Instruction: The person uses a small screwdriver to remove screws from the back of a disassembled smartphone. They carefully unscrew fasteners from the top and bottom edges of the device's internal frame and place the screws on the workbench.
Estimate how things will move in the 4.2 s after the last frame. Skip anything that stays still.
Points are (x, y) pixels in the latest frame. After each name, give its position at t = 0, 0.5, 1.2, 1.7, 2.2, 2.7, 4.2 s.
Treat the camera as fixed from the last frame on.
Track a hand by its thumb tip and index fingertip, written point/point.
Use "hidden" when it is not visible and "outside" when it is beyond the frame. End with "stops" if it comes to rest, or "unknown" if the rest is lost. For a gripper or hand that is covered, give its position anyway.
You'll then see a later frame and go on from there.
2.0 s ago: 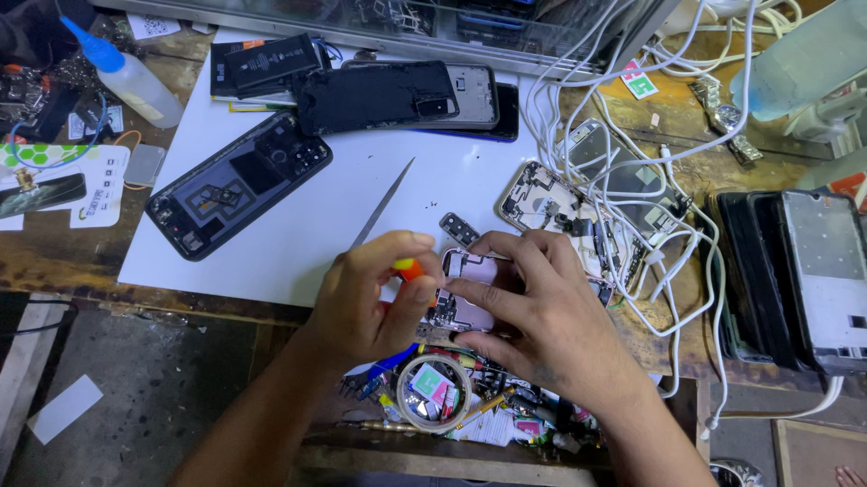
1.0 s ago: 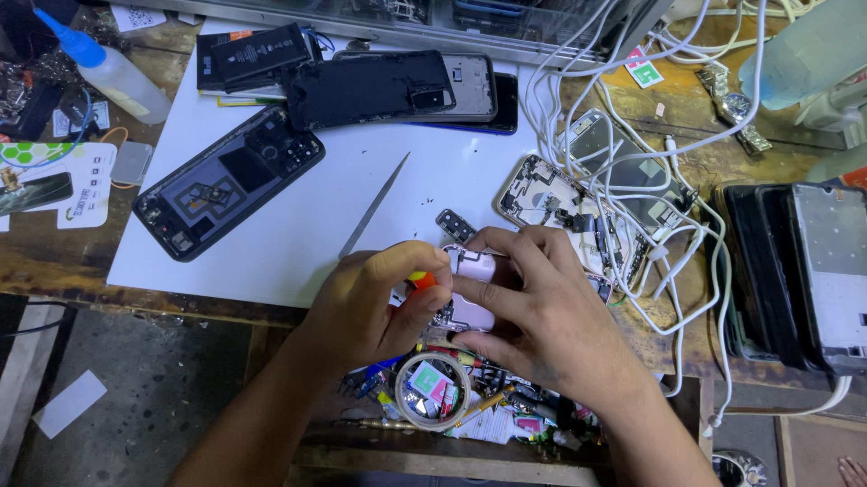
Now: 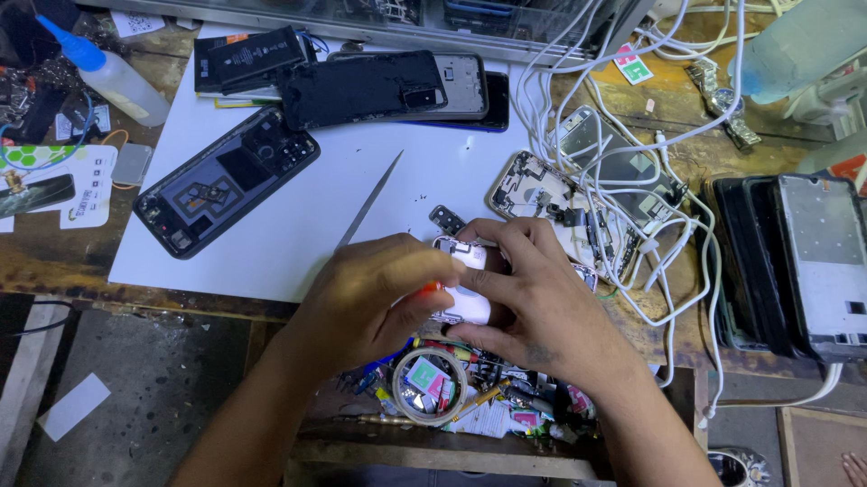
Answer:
small orange screwdriver with yellow cap: (428, 289) (438, 313) (426, 328) (429, 337) (443, 341) (383, 257) (383, 272)
left hand: (452, 298)/(450, 270) (463, 326)/(472, 283) (469, 344)/(455, 308) (433, 334)/(455, 309) (462, 376)/(470, 315) (407, 264)/(406, 234) (388, 279)/(404, 256)
right hand: (456, 339)/(444, 272) (456, 339)/(446, 278) (461, 343)/(435, 264) (451, 339)/(435, 259) (457, 338)/(436, 257) (453, 336)/(449, 231) (476, 298)/(473, 288)

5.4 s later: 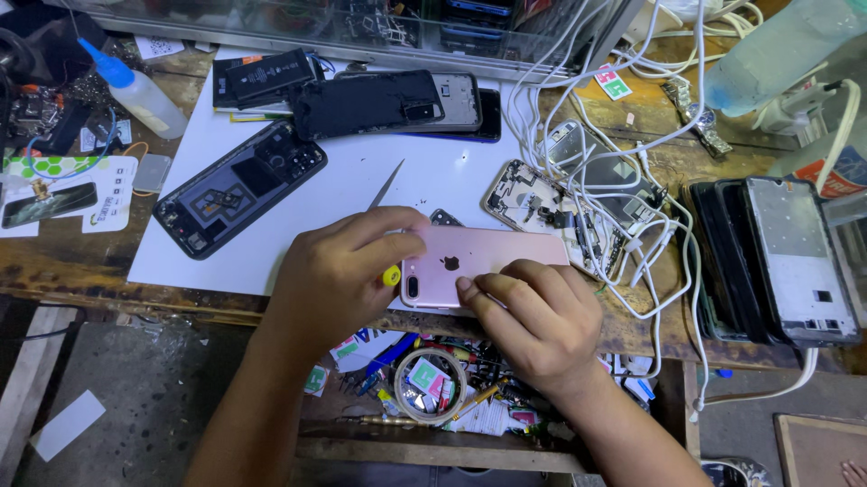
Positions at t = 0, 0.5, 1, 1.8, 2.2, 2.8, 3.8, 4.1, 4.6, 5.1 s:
rose-gold iPhone rear housing: (484, 268) (481, 266) (474, 268) (472, 270) (471, 276) (475, 274) (472, 275) (477, 301) (480, 411) (491, 413)
small orange screwdriver with yellow cap: (389, 276) (392, 293) (362, 282) (367, 251) (375, 256) (357, 277) (365, 271) (372, 259) (378, 308) (374, 313)
left hand: (402, 262)/(417, 244) (396, 272)/(426, 252) (409, 265)/(412, 244) (417, 251)/(411, 213) (408, 256)/(411, 237) (394, 296)/(393, 279) (398, 281)/(391, 263) (410, 256)/(404, 242) (436, 308)/(432, 302) (441, 324)/(440, 320)
right hand: (465, 290)/(474, 288) (482, 294)/(478, 267) (469, 277)/(492, 254) (457, 315)/(466, 216) (449, 331)/(461, 228) (448, 330)/(462, 226) (441, 327)/(481, 222) (485, 300)/(497, 257) (512, 359)/(457, 301) (521, 376)/(462, 316)

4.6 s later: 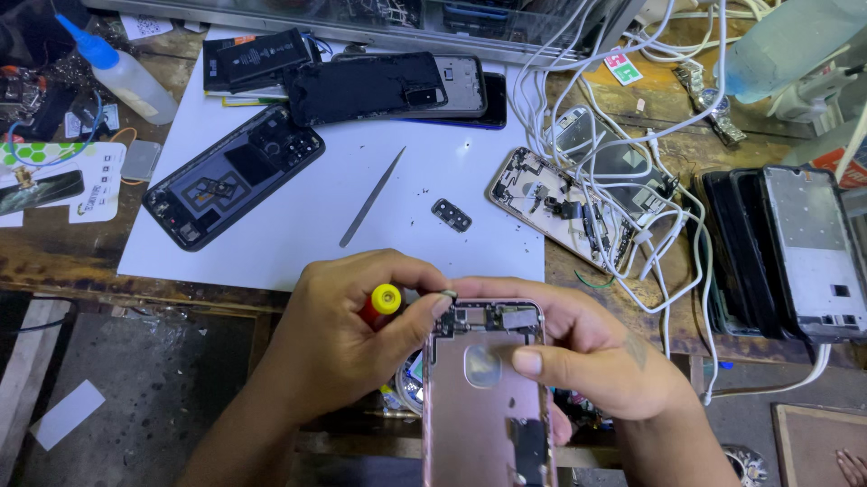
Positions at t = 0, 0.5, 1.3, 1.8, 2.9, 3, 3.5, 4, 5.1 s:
rose-gold iPhone rear housing: (485, 413) (496, 415) (433, 323) (434, 306) stops
small orange screwdriver with yellow cap: (378, 306) (374, 311) (339, 261) (421, 262) (428, 275) stops
left hand: (439, 306)/(435, 299) (444, 323)/(442, 318) (376, 260)/(385, 221) (425, 282)/(435, 243) (439, 282)/(439, 260) stops
right hand: (518, 359)/(460, 298) (528, 378)/(464, 313) (475, 284)/(462, 222) (473, 286)/(479, 228) (466, 289)/(454, 215) stops

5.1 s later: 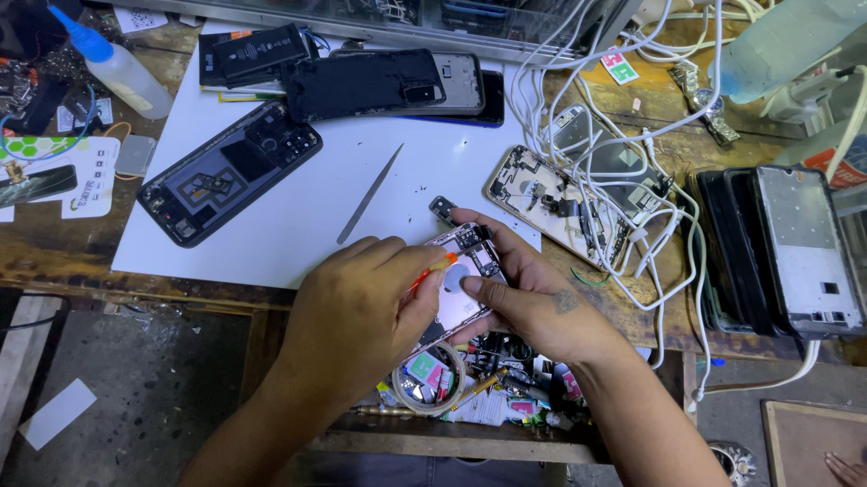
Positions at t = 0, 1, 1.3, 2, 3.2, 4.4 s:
rose-gold iPhone rear housing: (436, 302) (423, 325) (447, 377) (478, 405) (446, 387) (441, 387)
small orange screwdriver with yellow cap: (425, 273) (391, 238) (395, 253) (410, 273) (427, 269) (430, 272)
left hand: (439, 280)/(437, 259) (398, 246)/(391, 220) (418, 275)/(425, 258) (441, 286)/(441, 282) (443, 298)/(440, 267) (433, 296)/(437, 281)
right hand: (465, 283)/(450, 217) (466, 294)/(455, 230) (467, 312)/(448, 271) (481, 333)/(455, 295) (464, 327)/(449, 294) (455, 328)/(447, 291)

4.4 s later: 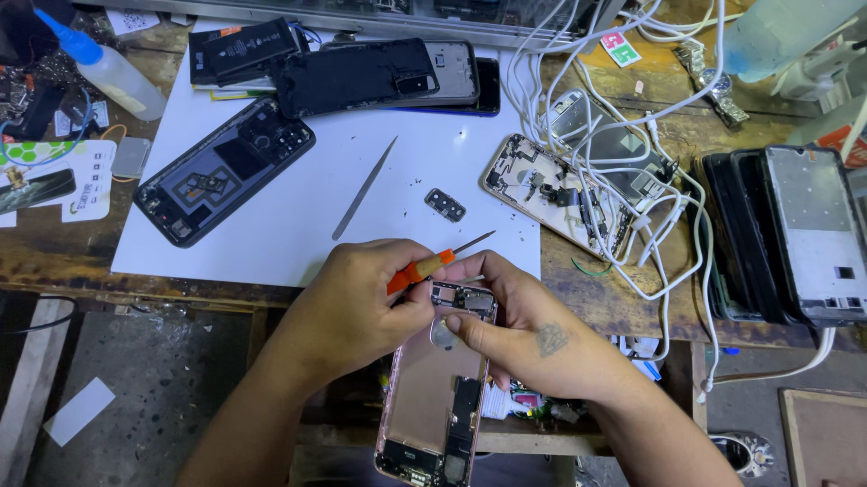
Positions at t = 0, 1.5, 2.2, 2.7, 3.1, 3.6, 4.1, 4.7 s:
rose-gold iPhone rear housing: (436, 384) (433, 379) (434, 385) (432, 374) (436, 316) (456, 275) stops
small orange screwdriver with yellow cap: (424, 268) (427, 251) (421, 268) (424, 246) (409, 229) (442, 275) stops
left hand: (427, 293)/(432, 276) (427, 288)/(417, 274) (427, 300)/(410, 281) (427, 293)/(414, 264) (423, 247)/(417, 198) (458, 288)/(455, 255) (460, 287)/(463, 261) (458, 278)/(453, 264)
right hand: (449, 325)/(443, 286) (449, 326)/(437, 284) (446, 331)/(437, 293) (444, 319)/(435, 288) (465, 276)/(460, 199) (485, 271)/(479, 201) (483, 277)/(464, 209) (478, 279)/(459, 216)

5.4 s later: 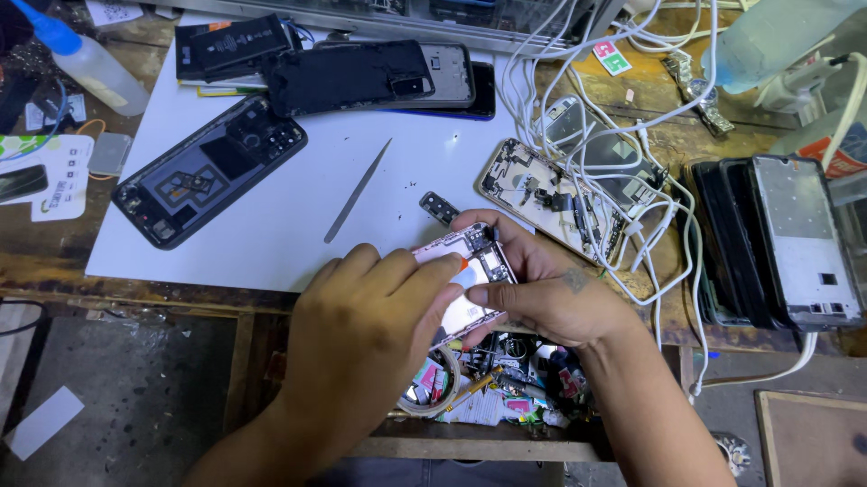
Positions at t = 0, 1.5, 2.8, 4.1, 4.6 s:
rose-gold iPhone rear housing: (444, 291) (440, 303) (438, 310) (437, 313) (440, 378)
small orange screwdriver with yellow cap: (452, 271) (445, 282) (449, 278) (418, 286) (407, 257)
left hand: (453, 299)/(457, 259) (447, 310)/(438, 282) (445, 315)/(430, 306) (414, 298)/(405, 287) (437, 265)/(445, 243)
right hand: (472, 301)/(448, 229) (469, 289)/(444, 271) (467, 301)/(434, 251) (457, 303)/(429, 265) (469, 322)/(453, 293)

